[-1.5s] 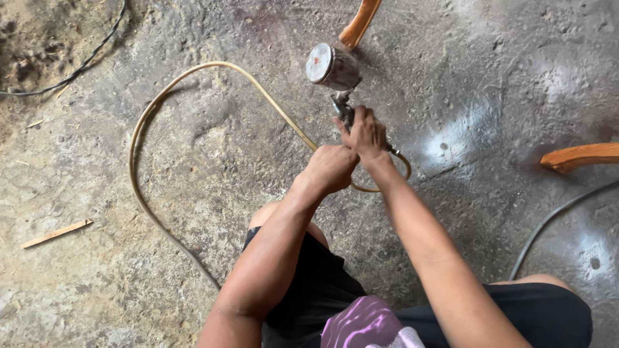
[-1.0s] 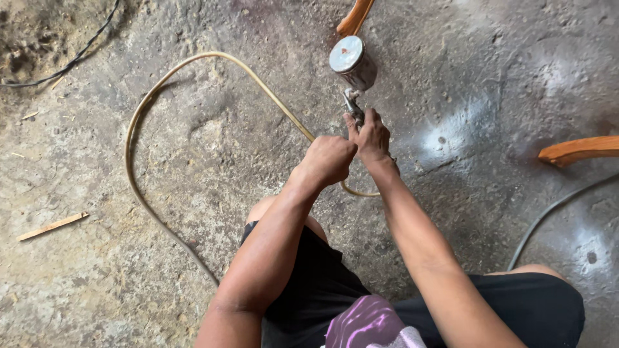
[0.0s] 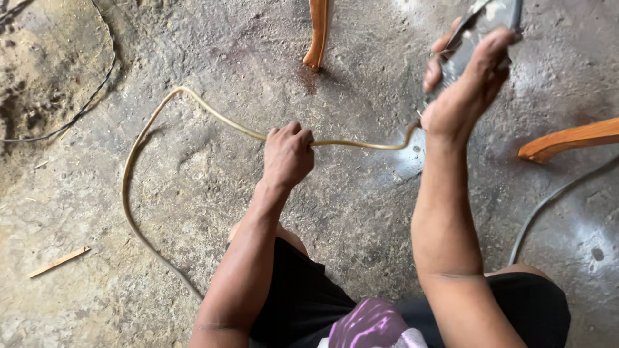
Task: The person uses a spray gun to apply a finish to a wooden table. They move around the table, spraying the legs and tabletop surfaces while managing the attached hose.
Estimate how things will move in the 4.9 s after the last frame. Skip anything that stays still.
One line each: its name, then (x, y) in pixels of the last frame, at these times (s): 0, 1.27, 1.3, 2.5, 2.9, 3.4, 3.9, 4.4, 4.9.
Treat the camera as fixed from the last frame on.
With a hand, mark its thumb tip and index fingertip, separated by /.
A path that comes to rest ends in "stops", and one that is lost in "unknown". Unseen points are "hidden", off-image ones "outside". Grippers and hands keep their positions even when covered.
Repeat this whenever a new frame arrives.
metal spray gun with paint cup: (484, 29) (574, 118) (567, 119) hidden hidden hidden hidden hidden hidden
yellowish air hose: (184, 89) (326, 127) (328, 127) hidden hidden hidden hidden hidden hidden
left hand: (306, 139)/(307, 147) (398, 172)/(400, 169) (399, 172)/(401, 170) unknown
right hand: (501, 39)/(453, 45) (565, 114)/(597, 131) (553, 114)/(578, 131) unknown

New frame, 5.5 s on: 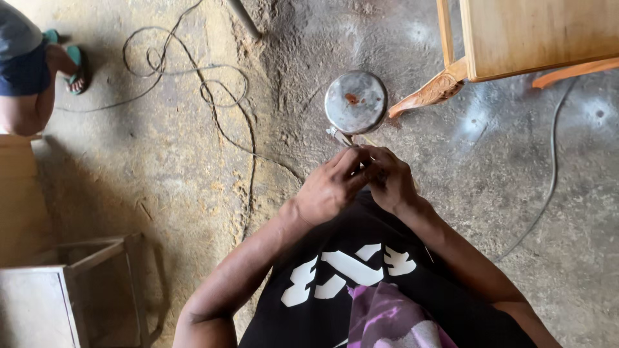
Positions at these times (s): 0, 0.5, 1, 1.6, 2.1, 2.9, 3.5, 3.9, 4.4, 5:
metal spray gun with paint cup: (352, 121) (356, 132) outside outside outside outside outside outside outside outside
yellowish air hose: (368, 140) (340, 180) (431, 213) (507, 216) (538, 187) outside outside outside outside outside
left hand: (361, 184)/(381, 166) (352, 187)/(349, 165) (421, 207)/(423, 200) (501, 188)/(507, 185) (523, 180)/(512, 175) outside outside outside outside outside
right hand: (367, 167)/(365, 147) (360, 176)/(367, 157) (601, 282)/(596, 249) outside outside outside outside outside outside outside

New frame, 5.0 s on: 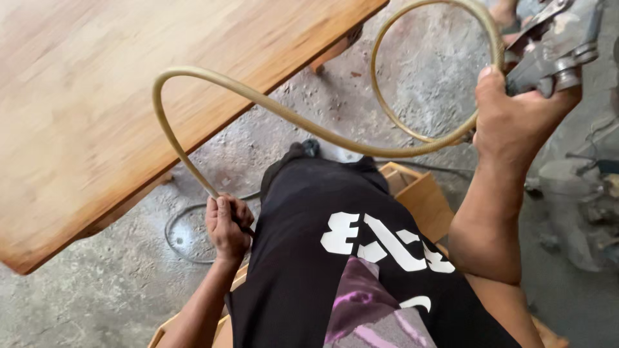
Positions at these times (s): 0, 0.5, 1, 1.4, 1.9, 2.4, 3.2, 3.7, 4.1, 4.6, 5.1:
metal spray gun with paint cup: (561, 43) outside outside outside outside outside outside outside outside outside outside
yellowish air hose: (256, 97) (388, 13) outside outside outside (484, 25) outside outside outside outside outside
left hand: (221, 201)/(230, 204) (334, 108)/(345, 109) (371, 116)/(374, 113) (435, 105)/(436, 105) outside outside outside outside outside outside outside
right hand: (492, 79)/(552, 53) outside outside outside outside outside outside outside outside outside outside

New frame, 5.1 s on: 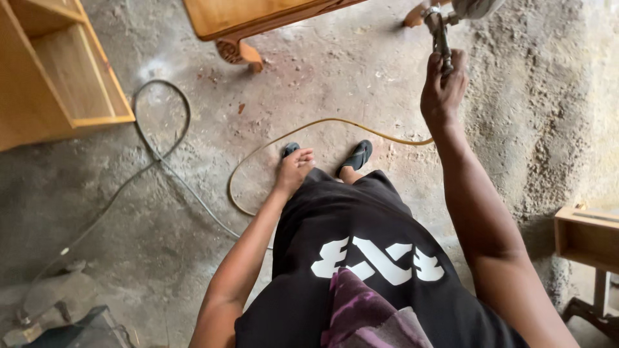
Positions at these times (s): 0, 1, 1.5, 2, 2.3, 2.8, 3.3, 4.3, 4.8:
metal spray gun with paint cup: (442, 23) outside (576, 13) (591, 28) outside (593, 32) (611, 26) (471, 42) outside
yellowish air hose: (285, 135) (426, 94) (389, 101) (425, 123) (440, 121) (429, 123) (432, 118) (416, 99) (471, 96)
left hand: (313, 163)/(312, 150) (455, 108)/(453, 108) (379, 106)/(370, 109) (419, 133)/(412, 132) (435, 133)/(431, 130) (423, 135)/(418, 129) (427, 132)/(422, 128) (415, 110)/(410, 106) (467, 104)/(462, 100)
right hand: (437, 53)/(441, 62) outside (575, 31)/(550, 46) (599, 51)/(569, 60) outside (601, 61)/(564, 59) outside/(584, 50) (472, 50)/(460, 61) (614, 10)/(580, 26)

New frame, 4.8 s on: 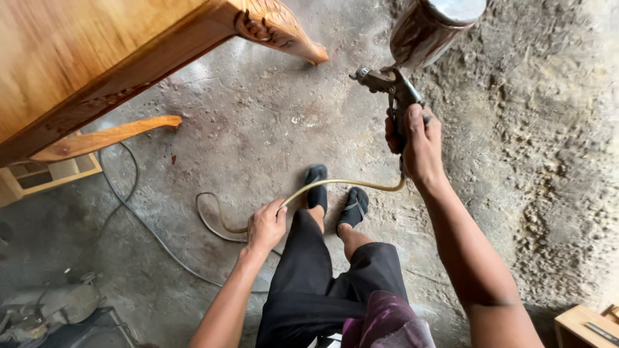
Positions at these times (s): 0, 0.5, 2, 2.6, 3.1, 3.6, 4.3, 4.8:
metal spray gun with paint cup: (401, 75) (392, 19) outside outside outside (366, 20) (369, 61) outside
yellowish air hose: (298, 192) (315, 164) (368, 169) (428, 223) (392, 174) (384, 153) (399, 141) (383, 138)
left hand: (283, 207)/(282, 199) (306, 185)/(305, 178) (423, 136)/(414, 125) (520, 143)/(513, 140) (401, 115)/(399, 118) (401, 102)/(394, 101) (417, 102)/(420, 104) (411, 92)/(408, 94)
right hand: (415, 104)/(394, 116) (421, 50)/(394, 76) outside outside outside (380, 29)/(379, 30) (387, 64)/(382, 46) outside

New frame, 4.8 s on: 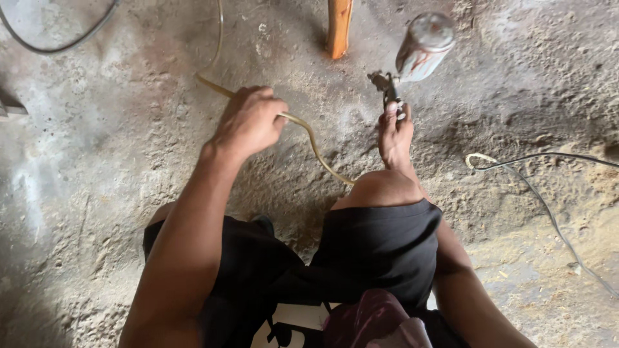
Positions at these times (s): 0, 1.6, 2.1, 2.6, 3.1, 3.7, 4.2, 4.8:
metal spray gun with paint cup: (399, 77) (463, 58) outside outside (420, 38) (410, 62) outside outside
yellowish air hose: (213, 86) (286, 97) (235, 131) (196, 100) (194, 75) (214, 68) (186, 53) (173, 55)
left hand: (280, 119)/(279, 118) (315, 39)/(345, 16) (364, 155)/(369, 151) (245, 123)/(243, 128) (268, 103)/(266, 92) (284, 106)/(286, 98) (275, 61)/(275, 52) (263, 55)/(260, 51)
right hand: (392, 103)/(387, 106) (472, 85)/(446, 78) (495, 29)/(450, 20) (490, 22)/(443, 39) (422, 55)/(401, 76) (404, 78)/(395, 92) (553, 21)/(513, 1) outside

